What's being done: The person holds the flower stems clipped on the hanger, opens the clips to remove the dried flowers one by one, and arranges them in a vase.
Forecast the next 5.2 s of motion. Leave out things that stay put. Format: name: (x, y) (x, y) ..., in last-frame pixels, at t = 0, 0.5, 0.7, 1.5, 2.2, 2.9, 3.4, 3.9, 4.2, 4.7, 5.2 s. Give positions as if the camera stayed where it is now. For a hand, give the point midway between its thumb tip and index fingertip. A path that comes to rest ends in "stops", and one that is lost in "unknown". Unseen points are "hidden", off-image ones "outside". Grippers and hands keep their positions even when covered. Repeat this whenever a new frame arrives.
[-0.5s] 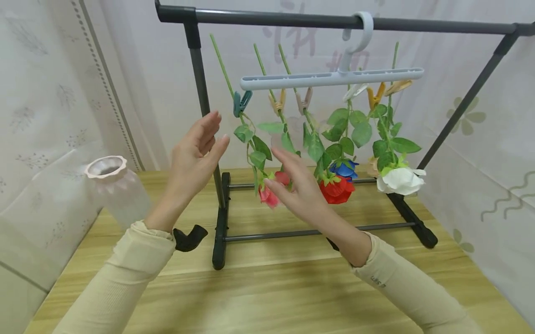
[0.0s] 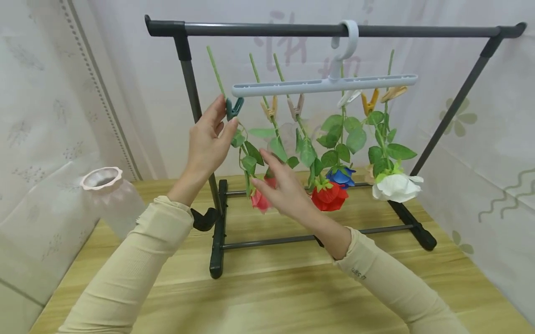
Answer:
pink rose: (252, 165) (264, 182) (266, 187) (274, 195) (280, 185) (289, 182) (297, 199) (302, 223) (295, 231) (271, 236) (195, 171)
light blue plastic clip hanger: (329, 84) (337, 87) (337, 86) (339, 84) (339, 82) (342, 86) (337, 84) (324, 89) stops
teal clip: (232, 109) (245, 126) (247, 131) (251, 142) (254, 143) (259, 144) (257, 139) (252, 126) (242, 118) stops
left hand: (223, 106) (233, 116) (238, 119) (252, 129) (253, 128) (254, 123) (251, 123) (240, 126) (237, 184) (214, 242) (141, 222)
right hand: (248, 164) (250, 171) (253, 176) (264, 185) (276, 187) (290, 190) (305, 207) (312, 227) (305, 232) (272, 232) (297, 169)

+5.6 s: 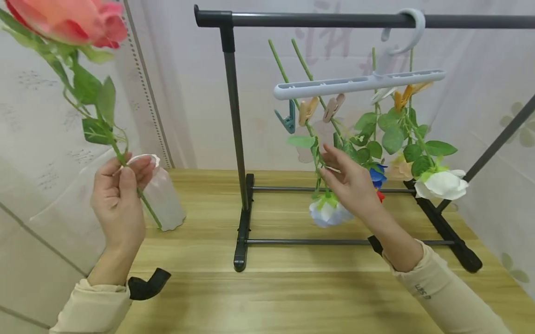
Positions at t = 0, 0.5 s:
pink rose: (85, 83) (49, 67)
left hand: (122, 160) (79, 102)

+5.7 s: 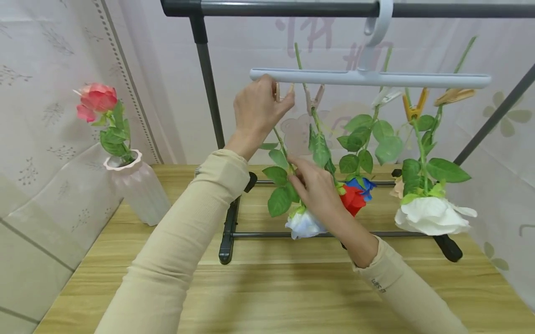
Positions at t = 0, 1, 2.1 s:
pale blue rose: (288, 181) (309, 195) (269, 186)
light blue plastic clip hanger: (368, 79) (335, 72) (335, 72)
left hand: (277, 95) (271, 146) (206, 185)
right hand: (281, 167) (303, 193) (331, 163)

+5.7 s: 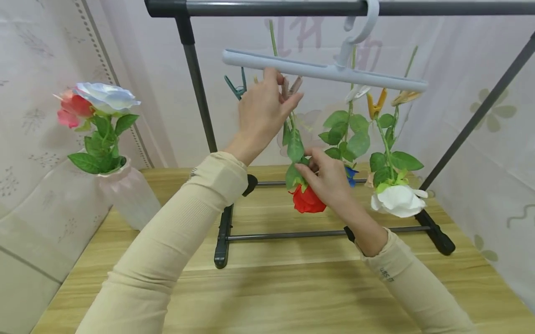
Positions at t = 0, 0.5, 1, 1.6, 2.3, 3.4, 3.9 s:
red rose: (299, 167) (296, 167) (296, 169) (307, 177) (317, 185) (358, 183) (229, 137)
light blue plastic clip hanger: (331, 71) (349, 76) (348, 77) (352, 77) (326, 70) stops
dusty pink clip: (291, 91) (293, 90) (301, 89) (302, 89) (305, 97) stops
left hand: (286, 88) (291, 83) (290, 82) (293, 84) (289, 114) (275, 178) (189, 179)
right hand: (291, 163) (288, 163) (289, 165) (300, 174) (310, 185) (401, 166) (335, 168)

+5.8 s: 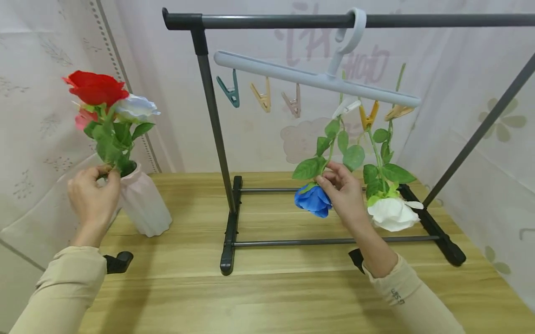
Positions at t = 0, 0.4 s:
red rose: (104, 117) (108, 135)

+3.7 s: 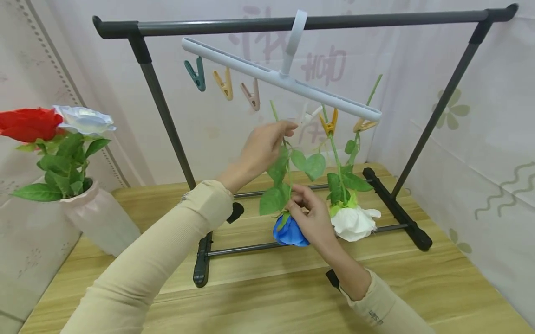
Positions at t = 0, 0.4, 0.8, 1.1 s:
dark blue rose: (287, 197) (290, 207) (289, 217) (249, 175)
left hand: (283, 129) (262, 164) (234, 182) (207, 182)
right hand: (282, 195) (288, 206) (316, 200) (356, 171)

